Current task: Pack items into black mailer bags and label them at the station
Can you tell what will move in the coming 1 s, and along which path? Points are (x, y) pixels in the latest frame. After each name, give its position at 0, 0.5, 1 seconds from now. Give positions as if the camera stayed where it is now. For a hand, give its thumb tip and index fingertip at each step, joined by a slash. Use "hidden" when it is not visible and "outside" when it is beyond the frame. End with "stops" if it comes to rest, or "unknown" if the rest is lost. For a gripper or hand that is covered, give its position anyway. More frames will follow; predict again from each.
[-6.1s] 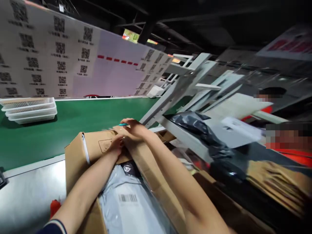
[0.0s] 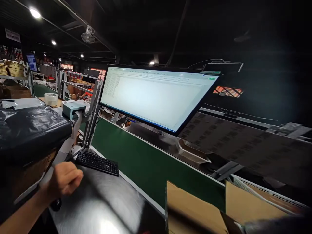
light gray plastic parcel with barcode label: hidden (118, 195) (102, 196)
left hand: (79, 171)/(82, 174) (106, 202)/(113, 179) (90, 218)/(94, 198)

